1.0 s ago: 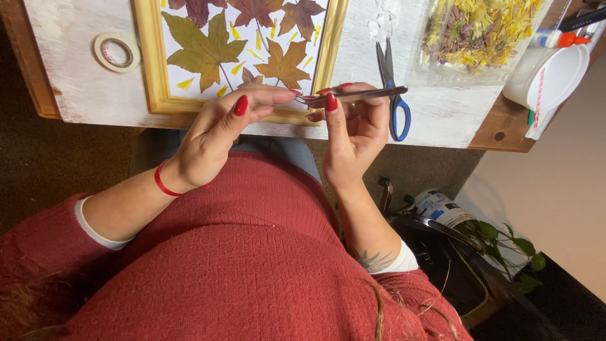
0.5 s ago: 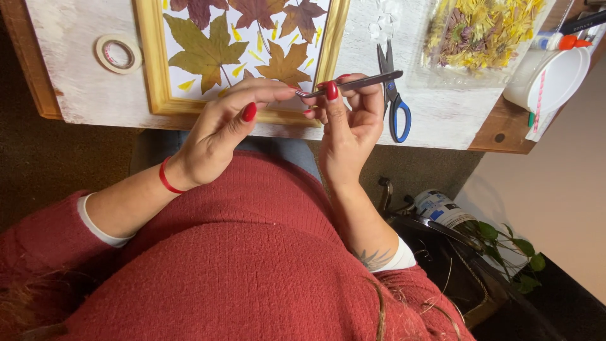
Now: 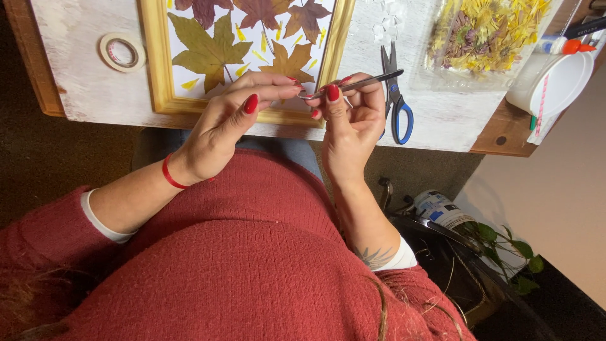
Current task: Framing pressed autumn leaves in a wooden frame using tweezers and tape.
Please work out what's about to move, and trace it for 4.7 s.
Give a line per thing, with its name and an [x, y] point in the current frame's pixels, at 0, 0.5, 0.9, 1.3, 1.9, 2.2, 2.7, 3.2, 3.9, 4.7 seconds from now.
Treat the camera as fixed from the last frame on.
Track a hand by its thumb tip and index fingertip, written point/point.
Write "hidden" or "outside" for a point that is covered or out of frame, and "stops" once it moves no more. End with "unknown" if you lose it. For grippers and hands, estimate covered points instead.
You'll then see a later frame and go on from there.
dark curved-tip tweezers: [352, 86] [342, 78] [329, 76] [327, 76] [326, 77] [325, 78] [328, 83] [403, 86] [382, 68] [380, 72]
left hand: [253, 101]/[296, 93] [270, 137]/[271, 107] [278, 144]/[284, 113] [281, 143]/[288, 104] [284, 143]/[290, 103] [284, 143]/[290, 99] [284, 142]/[291, 99] [291, 151]/[297, 112] [336, 149]/[341, 102] [313, 155]/[321, 109]
right hand: [333, 90]/[346, 84] [326, 88]/[333, 81] [316, 86]/[323, 77] [314, 85]/[323, 79] [314, 84]/[324, 80] [313, 85]/[323, 80] [317, 87]/[327, 84] [387, 88]/[402, 82] [367, 77]/[377, 68] [368, 82]/[374, 71]

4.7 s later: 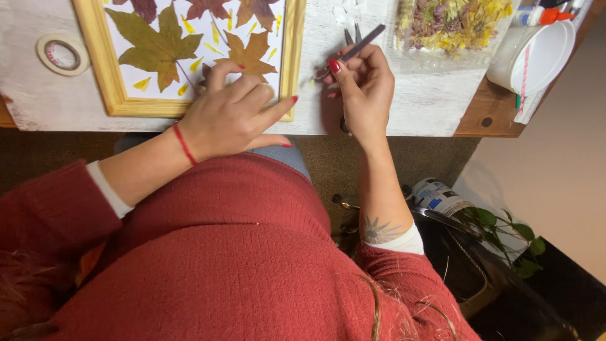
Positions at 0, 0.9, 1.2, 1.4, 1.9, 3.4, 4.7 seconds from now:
dark curved-tip tweezers: [350, 53] [290, 62] [290, 63] [289, 62] [289, 62] [349, 72] [480, 122]
small yellow petal: [311, 82] [266, 92] [266, 91] [267, 90] [267, 88] [281, 85] [281, 85]
left hand: [285, 146]/[290, 96] [249, 141]/[249, 103] [252, 142]/[256, 100] [253, 146]/[258, 99] [253, 145]/[259, 94] [255, 147]/[267, 90] [67, 106]/[9, 76]
right hand: [339, 64]/[344, 52] [281, 74]/[287, 61] [281, 74]/[287, 60] [280, 74]/[286, 60] [280, 74]/[288, 61] [334, 80]/[346, 69] [471, 121]/[469, 123]

